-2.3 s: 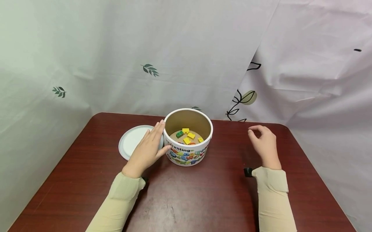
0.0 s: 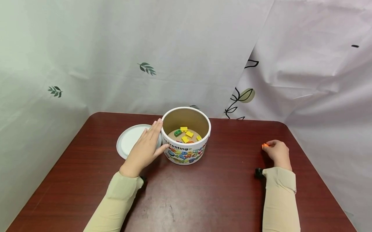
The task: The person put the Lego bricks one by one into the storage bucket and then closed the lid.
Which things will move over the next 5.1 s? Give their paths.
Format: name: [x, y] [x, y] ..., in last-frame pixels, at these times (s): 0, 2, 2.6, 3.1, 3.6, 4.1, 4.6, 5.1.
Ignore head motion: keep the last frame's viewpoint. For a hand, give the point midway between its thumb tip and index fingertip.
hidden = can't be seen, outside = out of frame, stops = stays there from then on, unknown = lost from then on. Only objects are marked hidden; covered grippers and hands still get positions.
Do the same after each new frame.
orange Lego brick: [265, 146] [235, 128] [223, 127] [207, 126] [191, 141] stops
right hand: [266, 147] [234, 129] [222, 128] [206, 127] [200, 122] [199, 127] [180, 154] [151, 168]

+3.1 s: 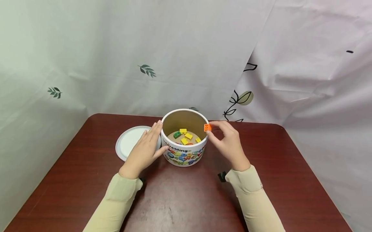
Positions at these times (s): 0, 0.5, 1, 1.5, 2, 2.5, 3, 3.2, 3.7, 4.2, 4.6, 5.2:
orange Lego brick: [208, 128] [191, 143] [191, 143] [191, 143] [191, 143] [191, 143] [191, 143] [191, 143] [191, 143] [191, 143] [191, 143] hidden
round white bucket lid: [137, 144] [137, 144] [137, 144] [137, 144] [137, 144] [139, 144] [139, 144] [137, 145] [131, 142] [129, 139] [124, 131] [154, 116]
right hand: [206, 129] [199, 124] [199, 129] [180, 155] [150, 170] [148, 158] [147, 156] [147, 157] [144, 158] [139, 160] [143, 151] [178, 128]

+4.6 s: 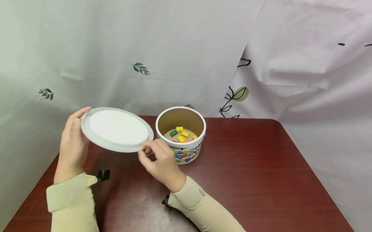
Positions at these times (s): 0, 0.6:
round white bucket lid: [117, 130] [147, 114]
left hand: [80, 113] [112, 115]
right hand: [138, 150] [173, 126]

